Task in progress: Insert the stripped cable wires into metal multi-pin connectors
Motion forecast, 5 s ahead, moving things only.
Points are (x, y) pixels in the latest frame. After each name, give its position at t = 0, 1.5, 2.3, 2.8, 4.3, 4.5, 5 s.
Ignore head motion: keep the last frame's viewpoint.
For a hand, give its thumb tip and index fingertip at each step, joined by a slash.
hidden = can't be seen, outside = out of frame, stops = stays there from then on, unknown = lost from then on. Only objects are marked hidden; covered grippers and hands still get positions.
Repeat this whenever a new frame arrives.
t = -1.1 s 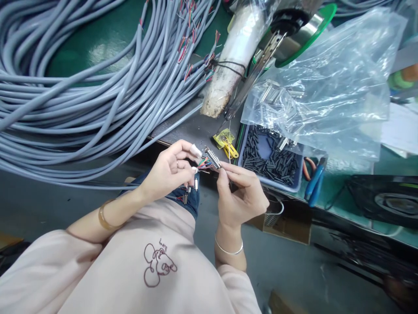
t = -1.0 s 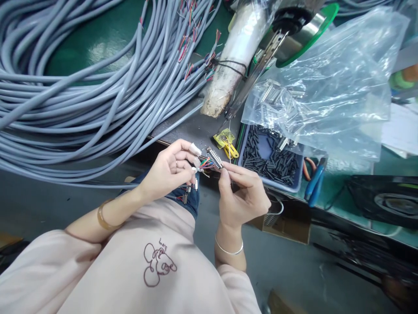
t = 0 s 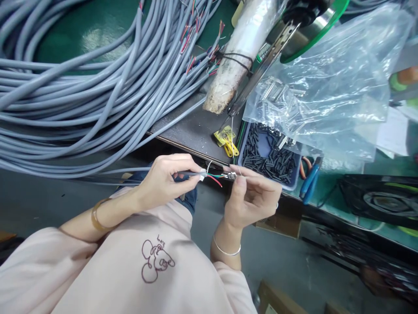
gray cable with stripped wires: (191, 174) (188, 167) (189, 156) (194, 141) (194, 145) (196, 140) (195, 139)
metal multi-pin connector: (229, 175) (216, 158) (210, 148) (217, 130) (216, 139) (217, 132) (219, 128)
left hand: (199, 175)/(203, 179) (197, 169)/(201, 162) (205, 160)/(197, 159) (209, 140)/(203, 140) (213, 150)/(200, 147) (213, 141)/(203, 141) (211, 138)/(205, 140)
right hand: (237, 174)/(242, 179) (217, 171)/(221, 176) (212, 166)/(213, 170) (218, 151)/(221, 155) (216, 156)/(217, 164) (218, 152)/(220, 159) (219, 149)/(222, 154)

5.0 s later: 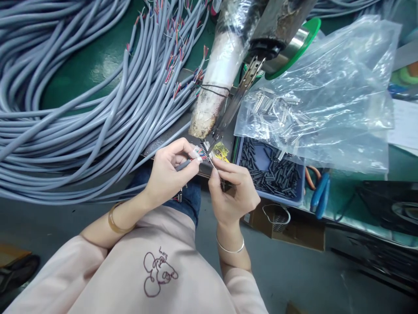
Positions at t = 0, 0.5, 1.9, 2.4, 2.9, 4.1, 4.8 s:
gray cable with stripped wires: (185, 164) (184, 164) (187, 187) (179, 187) (194, 204) (187, 180) (184, 187)
metal multi-pin connector: (208, 151) (210, 150) (218, 179) (201, 176) (219, 197) (208, 170) (207, 173)
small black heat-shrink sleeve: hidden hidden hidden hidden hidden (269, 178) (216, 185)
left hand: (200, 162)/(194, 164) (199, 160)/(195, 163) (198, 190)/(200, 182) (189, 192)/(196, 192) (202, 205)/(208, 212) (204, 187)/(196, 184) (197, 185)/(199, 190)
right hand: (211, 170)/(213, 177) (210, 167)/(210, 173) (223, 179)/(226, 184) (194, 198)/(198, 207) (264, 152)/(263, 157) (271, 176)/(270, 182) (218, 187)/(216, 191)

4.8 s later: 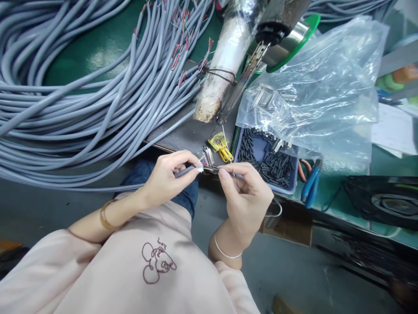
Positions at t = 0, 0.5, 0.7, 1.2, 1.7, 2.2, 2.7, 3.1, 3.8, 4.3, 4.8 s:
gray cable with stripped wires: (185, 171) (184, 172) (183, 177) (180, 179) (181, 163) (187, 150) (190, 140) (190, 140) (187, 149) (187, 144) (190, 136)
metal multi-pin connector: (208, 157) (207, 157) (207, 161) (204, 167) (200, 155) (207, 140) (211, 132) (211, 132) (206, 140) (206, 139) (210, 132)
small black heat-shrink sleeve: (217, 168) (208, 170) (196, 173) hidden hidden hidden hidden hidden hidden hidden hidden
left hand: (199, 169)/(200, 173) (195, 171)/(199, 174) (194, 179)/(201, 171) (202, 183)/(198, 185) (198, 169)/(190, 165) (204, 153)/(194, 150) (208, 144)/(197, 141) (207, 144)/(196, 142) (205, 151)/(200, 149) (204, 150)/(195, 147) (205, 142)/(197, 139)
right hand: (219, 169)/(216, 174) (214, 170)/(211, 174) (203, 173)/(200, 176) (210, 170)/(204, 163) (226, 167)/(228, 166) (214, 155)/(215, 161) (215, 148)/(216, 150) (213, 146)/(213, 148) (214, 148)/(215, 154) (220, 156)/(224, 152) (214, 148)/(215, 150)

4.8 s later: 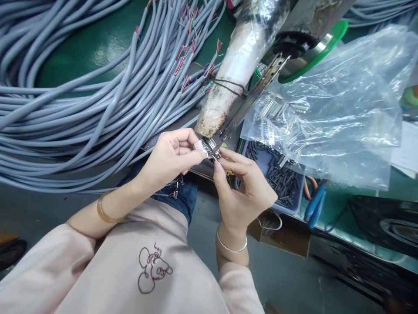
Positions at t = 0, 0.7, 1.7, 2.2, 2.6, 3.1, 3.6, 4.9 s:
gray cable with stripped wires: (189, 151) (190, 158) (183, 173) (173, 188) (165, 203) (139, 199) hidden hidden
metal multi-pin connector: (212, 147) (210, 153) (203, 166) (199, 178) (187, 199) (170, 192) hidden hidden
gray cable with stripped wires: hidden hidden (168, 139) (168, 139) (168, 139) (161, 133) (219, 253) (184, 177)
left hand: (207, 158)/(198, 155) (205, 167)/(197, 162) (195, 175)/(205, 175) (192, 190)/(193, 189) (181, 206)/(185, 208) (163, 138)/(167, 138) (200, 282)/(214, 265) (198, 180)/(197, 181)
right hand: (216, 164)/(216, 168) (217, 164)/(217, 172) (212, 173)/(211, 179) (264, 193)/(252, 184) (243, 192)/(246, 196) (276, 190)/(278, 205) unknown

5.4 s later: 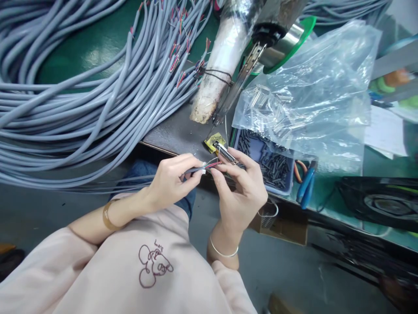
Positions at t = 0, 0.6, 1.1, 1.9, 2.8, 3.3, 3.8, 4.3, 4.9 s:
gray cable with stripped wires: (191, 172) (189, 173) (192, 173) (185, 162) (182, 154) (185, 160) (186, 153) (186, 149) (186, 146)
metal multi-pin connector: (226, 154) (222, 155) (224, 154) (237, 162) (214, 152) (217, 156) (212, 151) (212, 146) (210, 144)
left hand: (201, 170)/(204, 175) (203, 173)/(208, 174) (200, 172)/(207, 174) (202, 170)/(193, 167) (199, 160)/(189, 154) (203, 166)/(193, 160) (203, 156)/(191, 154) (203, 150)/(191, 148) (202, 147)/(190, 146)
right hand: (213, 167)/(214, 167) (210, 171)/(210, 174) (211, 169)/(212, 169) (231, 176)/(231, 174) (210, 169)/(209, 172) (221, 167)/(222, 171) (211, 168)/(212, 171) (211, 163)/(212, 166) (210, 161)/(211, 164)

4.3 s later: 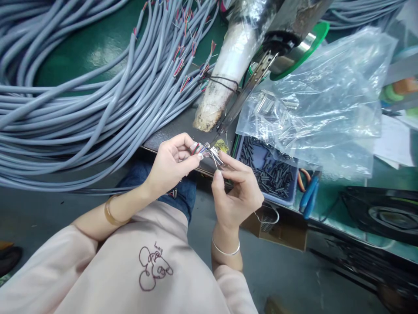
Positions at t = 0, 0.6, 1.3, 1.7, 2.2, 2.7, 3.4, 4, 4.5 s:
right hand: (213, 171)/(214, 175) (212, 169)/(213, 173) (210, 168)/(212, 173) (212, 169)/(212, 173) (211, 164)/(211, 166) (214, 167)/(216, 171) (210, 163)/(212, 167) (212, 160)/(213, 163) (211, 167)/(214, 173)

